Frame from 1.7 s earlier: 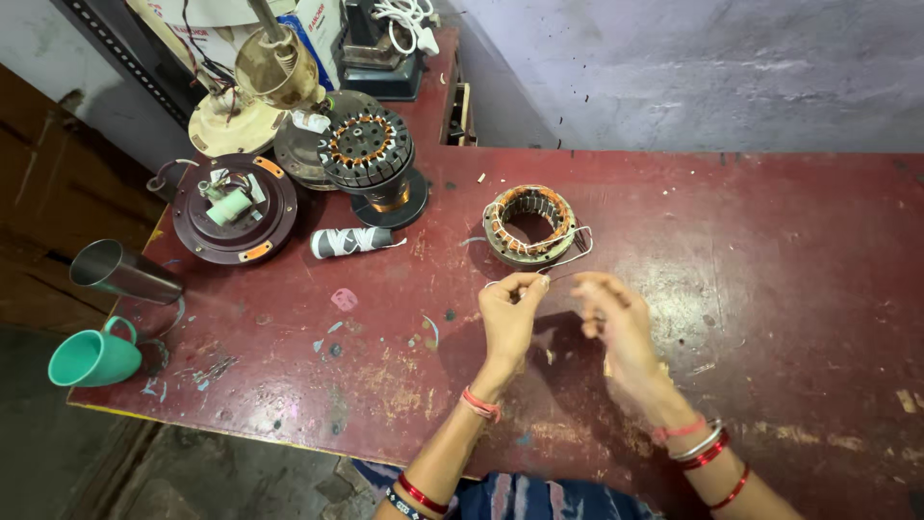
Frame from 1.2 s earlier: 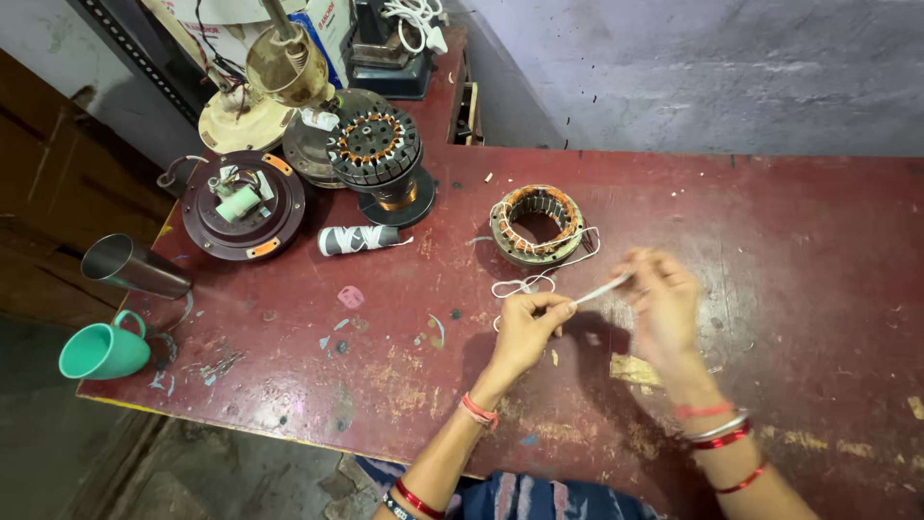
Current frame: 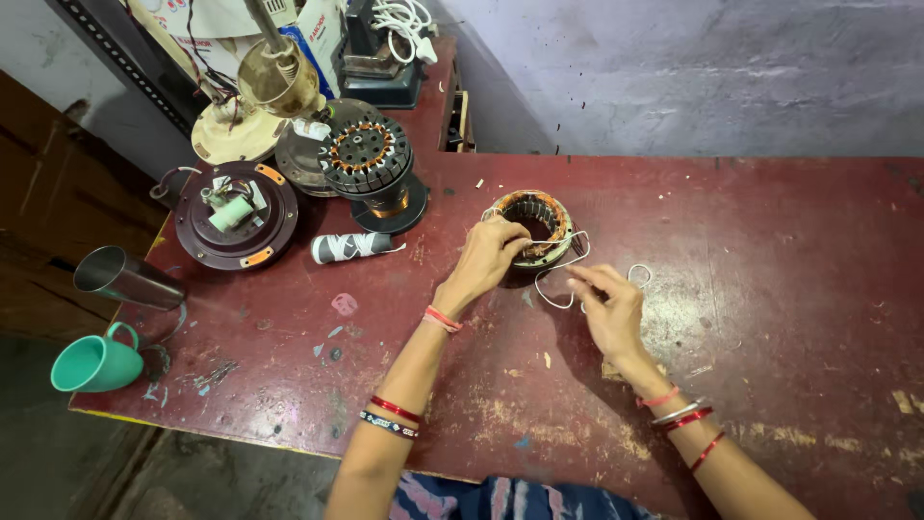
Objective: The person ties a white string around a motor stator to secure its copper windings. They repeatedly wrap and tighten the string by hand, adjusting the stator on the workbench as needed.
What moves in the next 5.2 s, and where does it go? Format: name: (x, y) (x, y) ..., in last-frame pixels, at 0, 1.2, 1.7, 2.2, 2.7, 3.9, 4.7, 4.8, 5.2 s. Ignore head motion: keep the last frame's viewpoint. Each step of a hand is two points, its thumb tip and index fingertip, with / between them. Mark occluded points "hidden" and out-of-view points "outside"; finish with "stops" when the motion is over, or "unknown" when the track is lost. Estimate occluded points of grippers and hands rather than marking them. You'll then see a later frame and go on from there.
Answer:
white string: (563, 266) (563, 243) (554, 241) (547, 273) (546, 280) (631, 224) (653, 253) (651, 253) (668, 253)
right hand: (570, 284)/(568, 265) (541, 272)/(544, 265) (533, 263)/(542, 257) (554, 244)/(555, 232) (560, 243)/(541, 235) (724, 224)/(731, 194) (720, 274)/(738, 236) (686, 273)/(695, 252) (566, 237)/(553, 228)

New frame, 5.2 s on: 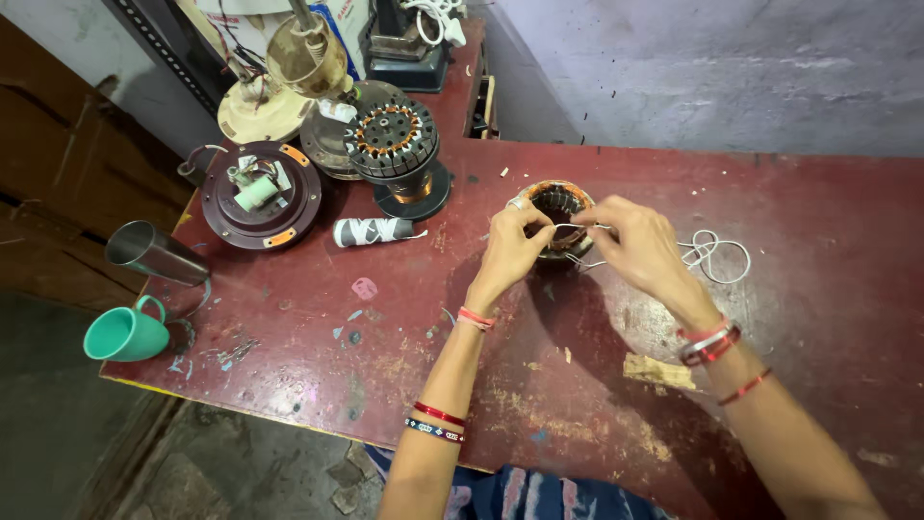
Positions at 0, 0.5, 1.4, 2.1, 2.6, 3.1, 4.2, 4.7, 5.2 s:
white string: (702, 251) (704, 252) (690, 251) (616, 253) (628, 246) (631, 258) (658, 231) (596, 231) (591, 267)
right hand: (594, 230)/(581, 221) (577, 215)/(562, 217) (556, 215)/(551, 213) (603, 205)/(592, 209) (891, 186)/(866, 189) (807, 219)/(823, 205) (725, 192)/(718, 197) (602, 244)/(609, 229) (607, 295)/(605, 267)

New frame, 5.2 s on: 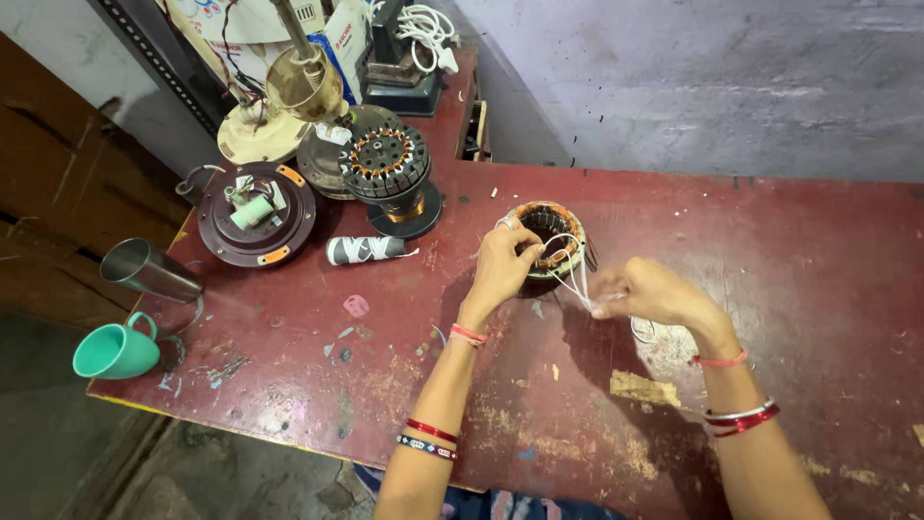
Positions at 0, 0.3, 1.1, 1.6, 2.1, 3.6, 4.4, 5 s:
white string: (580, 286) (586, 279) (575, 287) (581, 319) (579, 327) (536, 308) (530, 306) (558, 322)
right hand: (596, 314)/(594, 287) (582, 264)/(590, 252) (589, 307)/(590, 306) (589, 255)/(589, 241) (550, 287)/(545, 276) (561, 288)/(569, 277) (518, 335)/(526, 337) (575, 329)/(569, 333)

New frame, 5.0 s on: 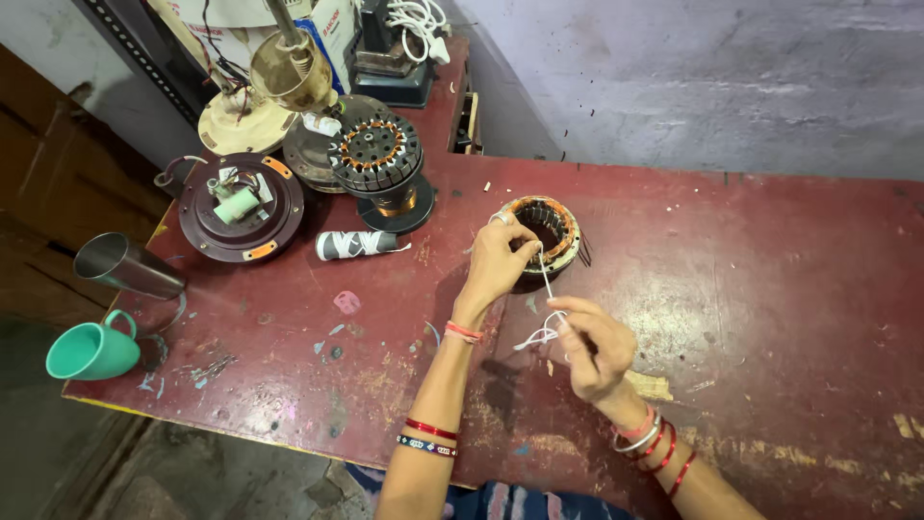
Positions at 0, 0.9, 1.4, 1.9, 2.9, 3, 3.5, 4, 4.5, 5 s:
white string: (549, 315) (565, 328) (547, 333) (595, 275) (578, 259) (581, 257) (574, 265) stops
left hand: (537, 246)/(533, 241) (545, 274)/(545, 240) (548, 273)/(546, 243) (549, 272)/(548, 246) (543, 239)/(539, 236) (544, 238)/(541, 235) (547, 241)/(543, 240) (551, 238)/(546, 236) (549, 241)/(545, 242) (542, 235)/(545, 232)
right hand: (566, 322)/(560, 326) (598, 303)/(587, 308) (563, 343)/(553, 351) (665, 192)/(658, 202) (616, 188)/(613, 199) (615, 189)/(612, 200) (605, 189)/(601, 198) (614, 189)/(610, 199) stops

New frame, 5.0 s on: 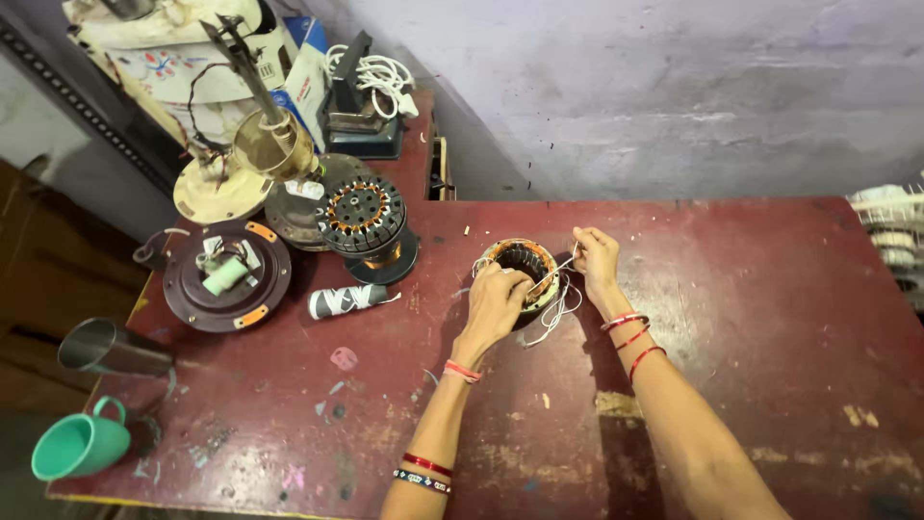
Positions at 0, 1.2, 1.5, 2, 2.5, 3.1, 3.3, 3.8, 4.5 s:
left hand: (527, 284)/(529, 281) (531, 307)/(523, 297) (531, 305)/(522, 297) (526, 294)/(522, 290) stops
right hand: (577, 230)/(577, 241) (578, 227)/(580, 240) (580, 226)/(582, 239) (587, 226)/(586, 241) (587, 228)/(584, 241) (601, 257)/(602, 261) (626, 271)/(623, 258) (605, 301)/(597, 288) (595, 329)/(599, 325)

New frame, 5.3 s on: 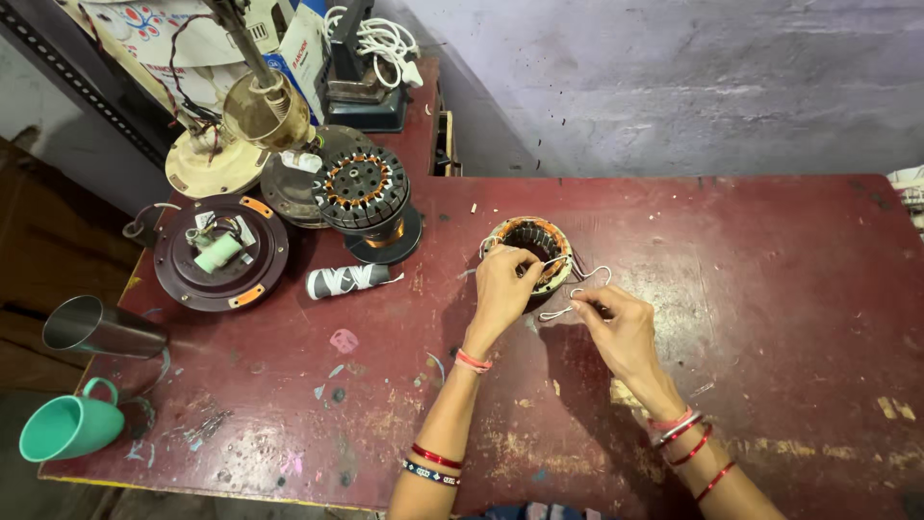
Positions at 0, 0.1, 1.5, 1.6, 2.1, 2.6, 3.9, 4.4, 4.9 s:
white string: (580, 292) (581, 292) (558, 303) (557, 306) (556, 308) (588, 301) (590, 301) (581, 302) (585, 254)
right hand: (578, 303)/(579, 293) (577, 301)/(577, 292) (568, 278)/(557, 267) (572, 278)/(555, 268) (547, 261)/(543, 256) (549, 256)/(546, 258) (550, 262)/(548, 266) (546, 228)/(550, 229) (663, 155)/(651, 161)

